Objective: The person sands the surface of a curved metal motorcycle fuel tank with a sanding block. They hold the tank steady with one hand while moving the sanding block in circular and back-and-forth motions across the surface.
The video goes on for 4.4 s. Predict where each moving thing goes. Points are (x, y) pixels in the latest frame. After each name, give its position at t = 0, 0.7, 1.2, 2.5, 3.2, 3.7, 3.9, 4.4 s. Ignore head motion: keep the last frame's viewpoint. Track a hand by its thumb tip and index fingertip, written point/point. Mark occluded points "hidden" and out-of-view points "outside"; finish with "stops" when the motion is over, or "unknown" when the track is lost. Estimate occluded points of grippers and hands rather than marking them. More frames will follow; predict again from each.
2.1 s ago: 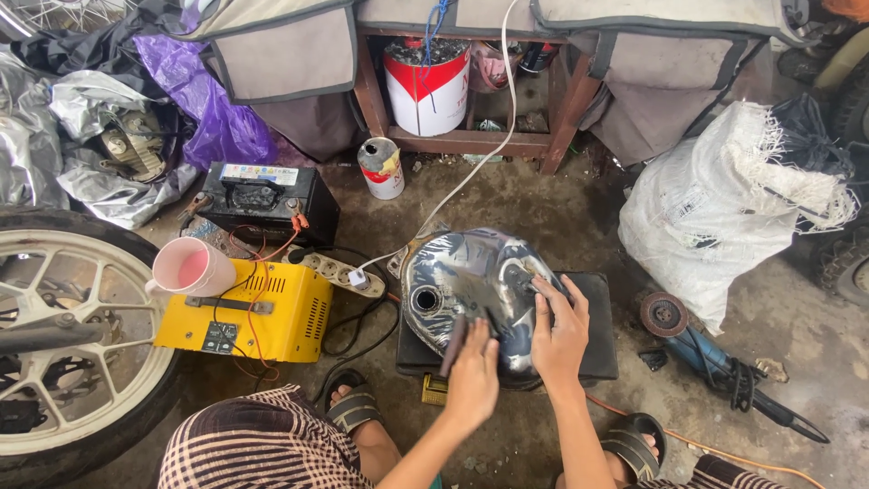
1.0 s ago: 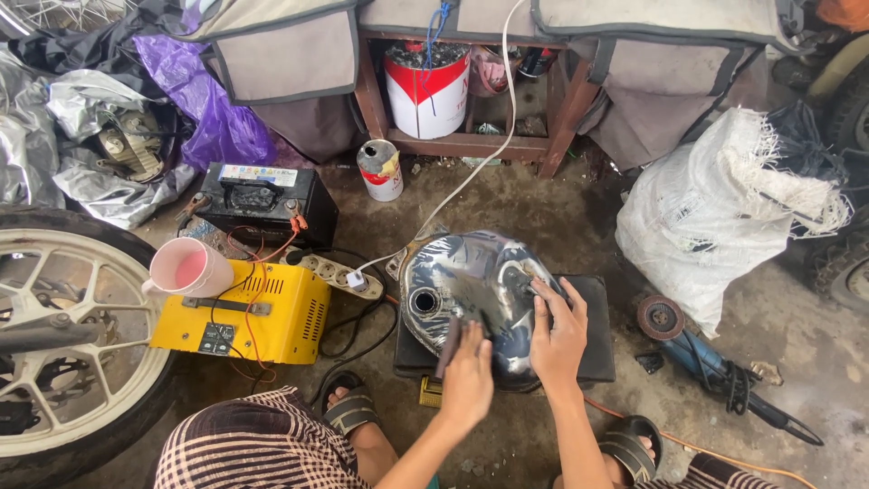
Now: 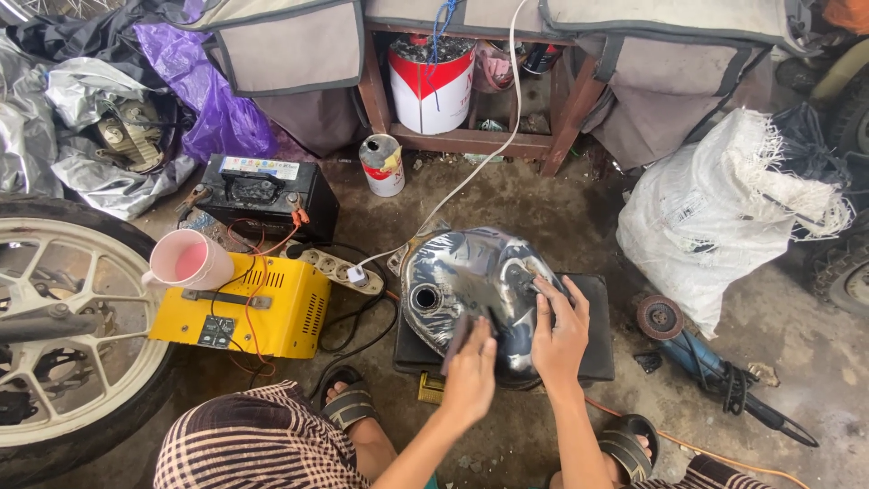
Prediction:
left hand: (492, 337)/(484, 320) (479, 333)/(474, 317) (472, 329)/(467, 313) (492, 339)/(484, 318) (481, 334)/(474, 317) (484, 334)/(478, 316) (499, 343)/(494, 319) (492, 337)/(484, 318)

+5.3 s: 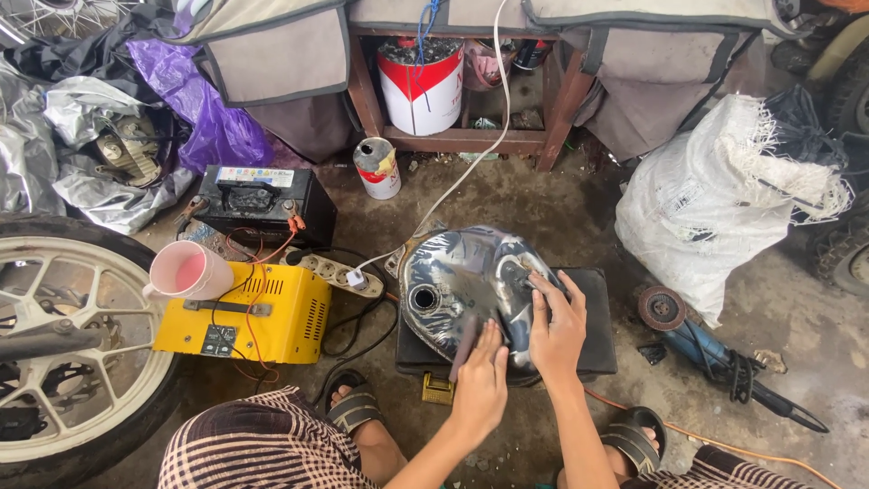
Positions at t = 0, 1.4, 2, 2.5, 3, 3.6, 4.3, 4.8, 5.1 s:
dark brown sanding block: (464, 348) (439, 339) (449, 345) (463, 349) (462, 348) (433, 340) (463, 354) (458, 348) (450, 345)
left hand: (504, 348)/(497, 322) (466, 327)/(461, 313) (479, 334)/(475, 317) (500, 348)/(495, 324) (497, 349)/(495, 325) (460, 326)/(458, 311) (500, 357)/(497, 330) (493, 346)/(490, 325) (482, 339)/(478, 320)

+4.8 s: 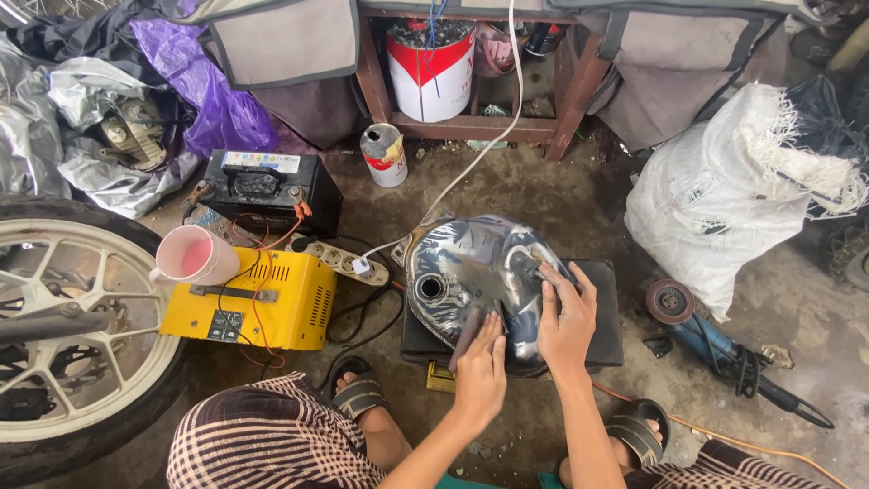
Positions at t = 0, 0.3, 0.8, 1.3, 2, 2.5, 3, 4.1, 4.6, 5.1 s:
dark brown sanding block: (466, 338) (458, 335) (463, 336) (474, 342) (446, 328) (450, 329) (459, 332) (457, 330) (444, 328) (452, 331)
left hand: (502, 337)/(498, 316) (490, 329)/(486, 311) (497, 330)/(492, 313) (512, 343)/(507, 318) (475, 316)/(469, 300) (480, 317)/(475, 303) (492, 323)/(484, 310) (491, 324)/(485, 304) (475, 318)/(469, 301) (483, 323)/(475, 307)

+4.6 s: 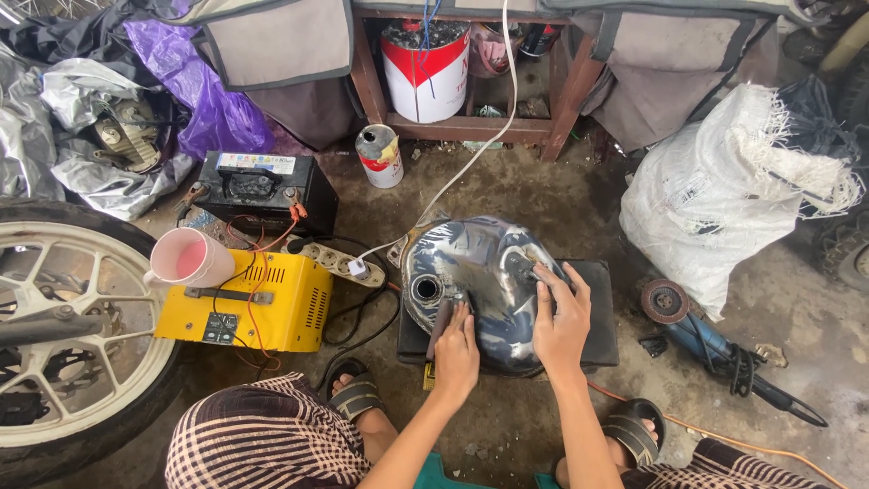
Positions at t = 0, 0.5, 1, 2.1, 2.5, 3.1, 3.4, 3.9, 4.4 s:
dark brown sanding block: (440, 329) (448, 332) (462, 336) (439, 327) (444, 329) (456, 332) (438, 328) (442, 329) (456, 334)
left hand: (470, 319)/(465, 301) (479, 323)/(471, 307) (497, 334)/(492, 314) (464, 318)/(461, 302) (474, 320)/(470, 302) (485, 325)/(480, 307) (467, 318)/(464, 302) (469, 318)/(465, 303) (487, 326)/(482, 309)

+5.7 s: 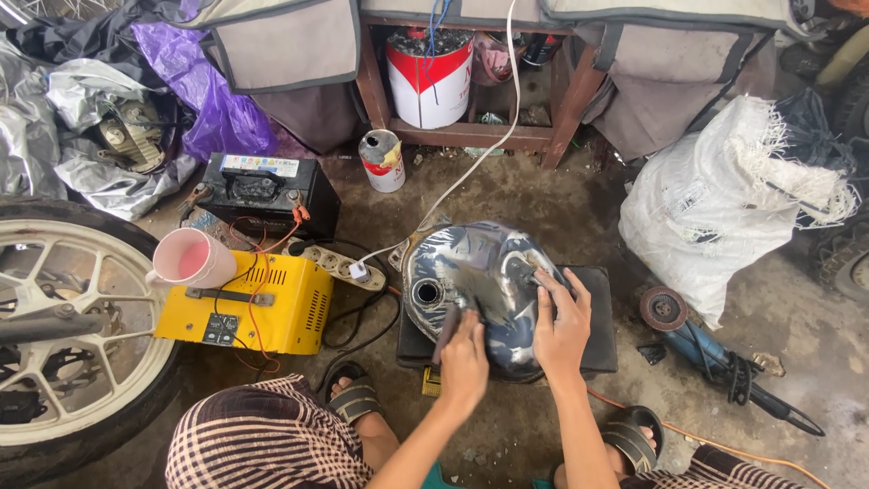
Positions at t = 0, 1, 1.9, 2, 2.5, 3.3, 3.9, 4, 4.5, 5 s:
dark brown sanding block: (447, 333) (469, 346) (469, 342) (462, 338) (451, 334) (465, 341) (436, 332) (443, 332) (454, 337) (462, 339)
left hand: (480, 324)/(473, 308) (509, 348)/(504, 324) (502, 344)/(497, 319) (497, 337)/(494, 314) (483, 328)/(479, 309) (503, 344)/(501, 321) (465, 317)/(463, 305) (470, 320)/(463, 309) (486, 327)/(480, 312) (499, 338)/(497, 315)

